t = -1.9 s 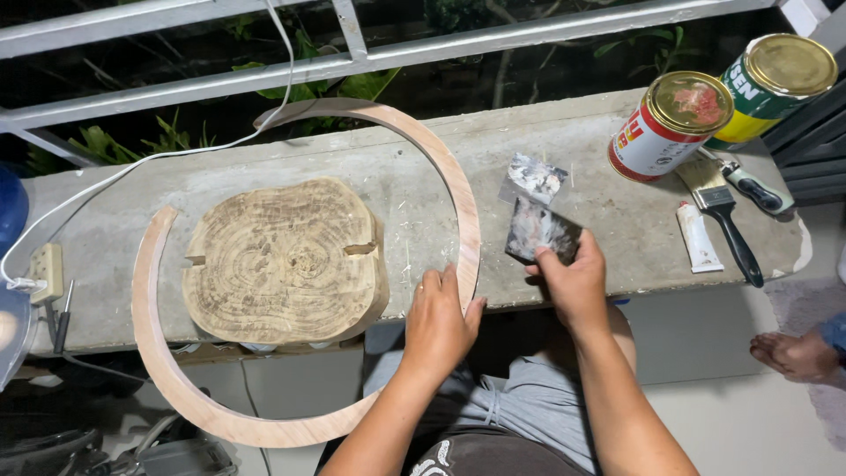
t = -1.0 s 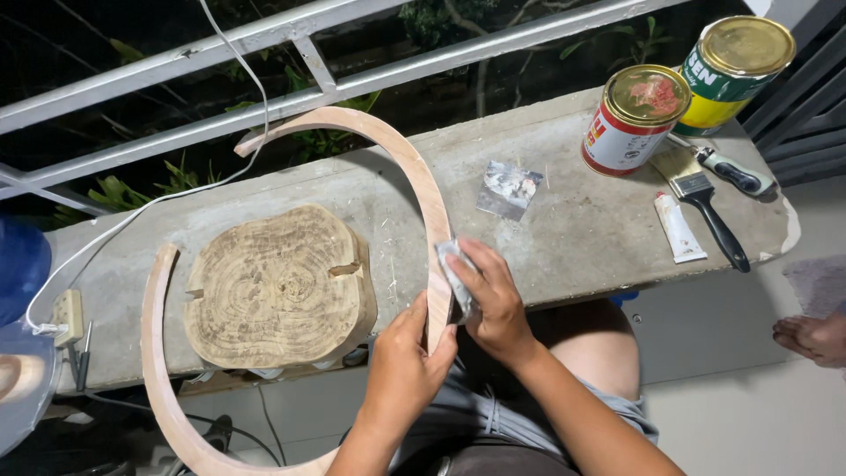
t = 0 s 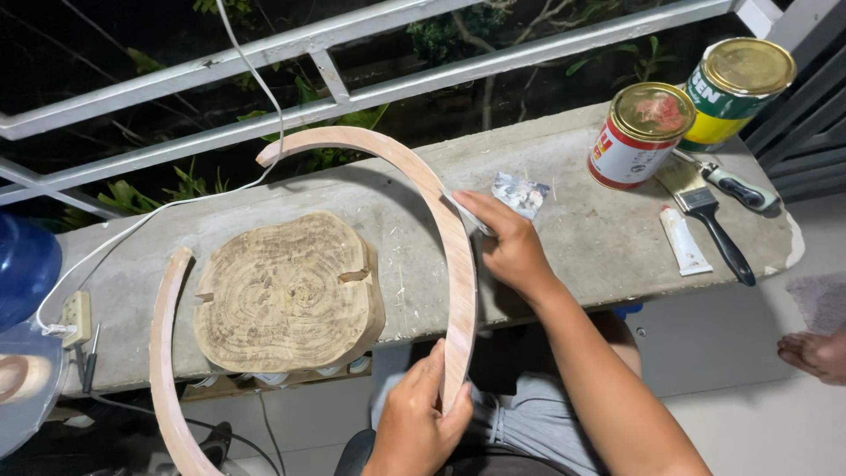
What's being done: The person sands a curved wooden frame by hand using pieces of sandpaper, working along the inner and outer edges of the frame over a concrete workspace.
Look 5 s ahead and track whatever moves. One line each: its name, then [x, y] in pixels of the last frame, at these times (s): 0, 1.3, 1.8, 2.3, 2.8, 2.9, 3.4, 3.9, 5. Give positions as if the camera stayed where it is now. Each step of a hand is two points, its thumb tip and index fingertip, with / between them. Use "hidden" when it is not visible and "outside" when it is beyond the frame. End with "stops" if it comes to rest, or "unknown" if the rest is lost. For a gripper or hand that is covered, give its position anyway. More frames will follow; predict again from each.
curved C-shaped wooden frame: [457, 251] [462, 260] [462, 259] [438, 247] [429, 249] [429, 249] [429, 249] [429, 249] [460, 261]
gray and white square sandpaper piece: [469, 216] [476, 221] [531, 215] [484, 262] [437, 289] [446, 292] [423, 288] [494, 214] [508, 237]
left hand: [465, 388]/[444, 341] [473, 414]/[452, 367] [477, 391]/[460, 347] [462, 350]/[442, 327] [430, 297]/[434, 289] [442, 304]/[450, 283] [405, 293]/[409, 284] [407, 241]/[400, 248] [490, 335]/[446, 277]
right hand: [468, 239]/[455, 196] [489, 244]/[469, 204] [523, 232]/[519, 224] [478, 274]/[482, 243] [452, 311]/[454, 273] [444, 300]/[446, 259] [536, 203]/[528, 222] [500, 229]/[503, 225] [528, 242]/[529, 215]

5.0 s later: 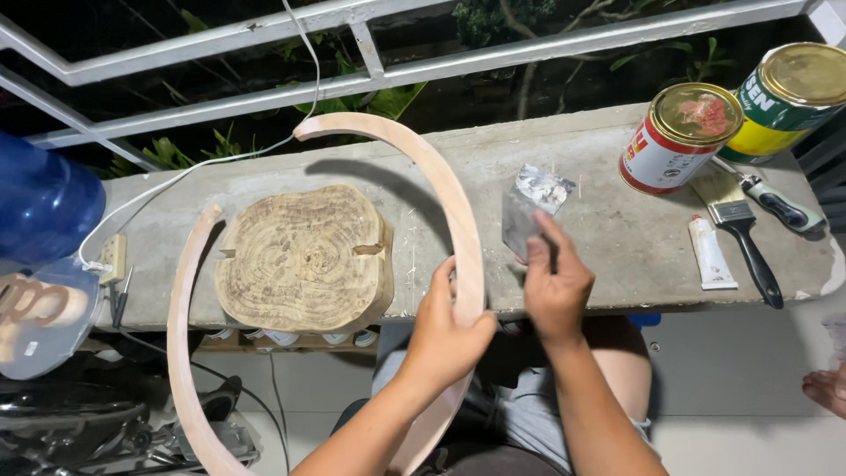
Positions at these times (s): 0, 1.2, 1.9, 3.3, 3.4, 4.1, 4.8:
curved C-shaped wooden frame: [465, 241] [410, 253] [403, 251] [403, 240] [404, 247] [402, 239] [411, 248]
gray and white square sandpaper piece: [522, 227] [430, 271] [447, 278] [432, 299] [450, 292] [424, 336] [457, 297]
left hand: [491, 322]/[456, 261] [442, 352]/[421, 274] [437, 345]/[423, 273] [403, 253]/[422, 229] [406, 252]/[425, 232] [398, 227]/[416, 209] [418, 257]/[424, 225]
right hand: [541, 234]/[546, 208] [471, 309]/[438, 281] [458, 288]/[441, 264] [449, 340]/[430, 298] [470, 310]/[445, 271] [432, 361]/[420, 329] [467, 314]/[448, 278]

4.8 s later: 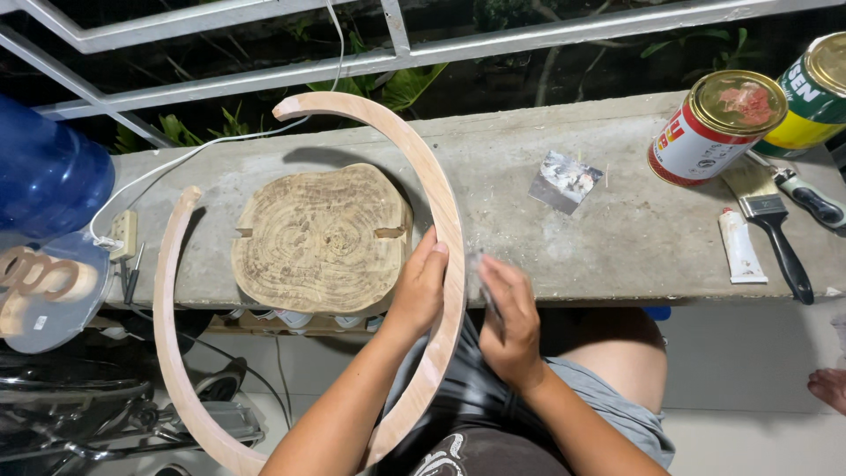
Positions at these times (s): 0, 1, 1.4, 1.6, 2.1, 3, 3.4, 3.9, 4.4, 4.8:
curved C-shaped wooden frame: [449, 231] [450, 258] [456, 268] [458, 272] [460, 286] [450, 250] [443, 249] [446, 255] [451, 271] [453, 275]
gray and white square sandpaper piece: [485, 284] [480, 219] [446, 217] [453, 225] [455, 254] [493, 254] [475, 286] [460, 304] [472, 265] [471, 262]
left hand: [446, 242]/[451, 210] [459, 328]/[459, 292] [465, 346]/[472, 316] [464, 350]/[465, 344] [444, 262]/[449, 251] [453, 280]/[451, 254] [434, 284]/[447, 263] [435, 288]/[453, 278] [438, 309]/[453, 299] [440, 323]/[456, 310]
right hand: [493, 302]/[478, 265] [493, 239]/[468, 199] [486, 245]/[440, 202] [475, 244]/[443, 206] [469, 261]/[436, 238] [503, 269]/[483, 235] [489, 315]/[466, 274] [470, 330]/[454, 303] [489, 293]/[470, 248] [494, 296]/[471, 252]

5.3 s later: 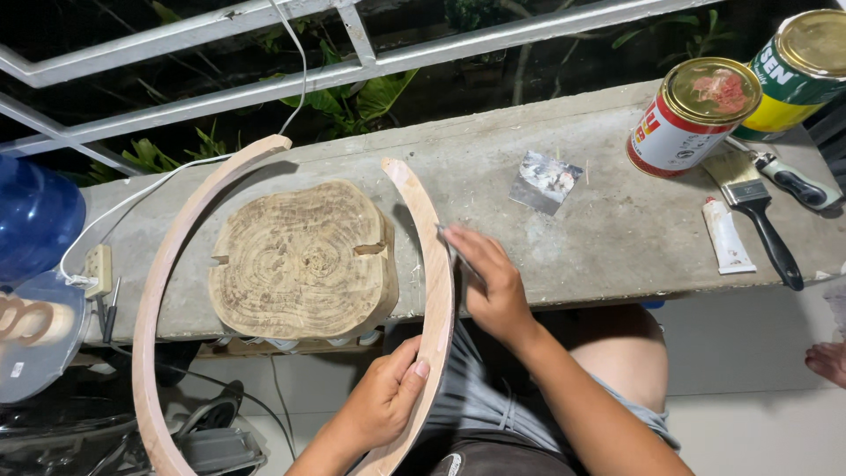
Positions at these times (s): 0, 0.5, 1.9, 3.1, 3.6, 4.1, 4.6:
curved C-shaped wooden frame: [440, 301] [440, 310] [454, 333] stops
gray and white square sandpaper piece: [459, 254] [453, 231] [500, 233] [510, 201] [537, 183] [549, 170] [460, 234]
left hand: [426, 365]/[442, 343] [423, 378]/[440, 361] [441, 280]/[422, 244] [506, 172]/[499, 175] [459, 175]/[461, 188] [481, 220]/[479, 232] [461, 281]/[433, 263]
right hand: [478, 278]/[447, 233] [468, 250]/[440, 205] [489, 241]/[491, 231] [515, 196]/[517, 197] [550, 181]/[552, 181] [563, 167]/[558, 163] [484, 240]/[449, 220]

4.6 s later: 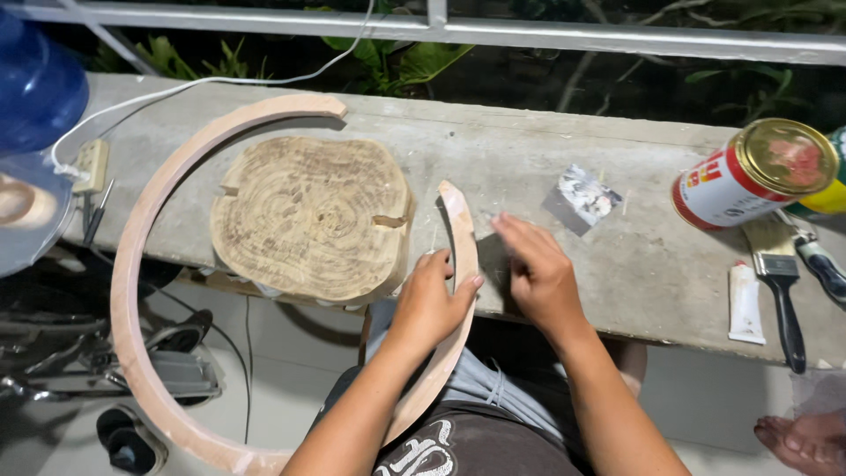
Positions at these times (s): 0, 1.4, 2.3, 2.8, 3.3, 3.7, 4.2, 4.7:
curved C-shaped wooden frame: [457, 333] [453, 307] [461, 312] [457, 312] [457, 304] [457, 303] stops
gray and white square sandpaper piece: [493, 235] [451, 188] [461, 214] [463, 199] [470, 221] [457, 212] [442, 137] [436, 148]
left hand: [476, 280]/[450, 253] [467, 242]/[463, 206] [475, 245]/[467, 218] [473, 244]/[465, 209] [479, 249]/[460, 202] [461, 272]/[464, 209] [468, 259]/[464, 208] [468, 259]/[465, 209]
right hand: [515, 247]/[487, 219] [454, 211]/[433, 196] [463, 242]/[444, 224] [463, 227]/[446, 213] [486, 240]/[457, 233] [465, 233]/[452, 226] [451, 125]/[438, 86] [443, 145]/[420, 134]

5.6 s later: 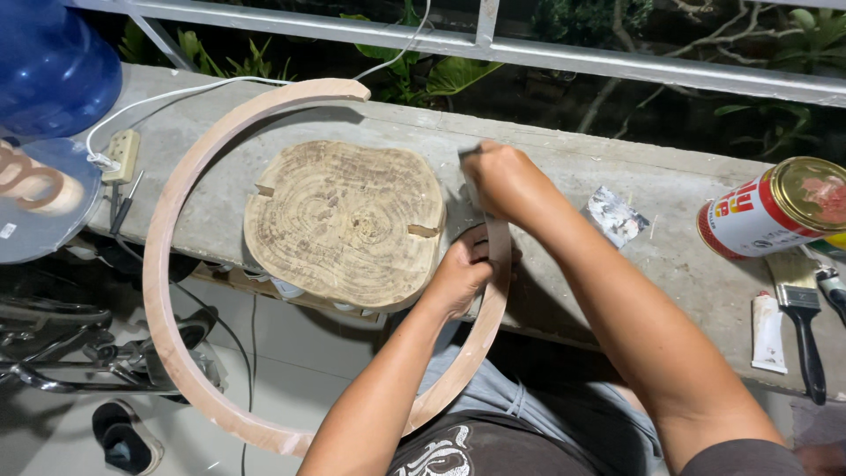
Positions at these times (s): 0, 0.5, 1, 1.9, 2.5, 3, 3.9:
curved C-shaped wooden frame: [489, 317] [494, 307] [496, 311] [485, 348] [496, 338] [506, 322] [494, 347]
gray and white square sandpaper piece: [472, 172] [490, 194] [498, 210] [509, 302] [519, 297] [524, 278] [509, 302]
left hand: [502, 269]/[503, 223] [502, 267]/[499, 231] [463, 383]/[432, 335] [460, 402]/[447, 391] [484, 373]/[473, 372] [496, 364]/[483, 363] [497, 362]/[472, 370]
right hand: [478, 183]/[471, 185] [500, 197]/[487, 200] [510, 206]/[484, 197] [519, 296]/[502, 278] [537, 302]/[529, 256] [544, 283]/[534, 239] [519, 308]/[516, 262]

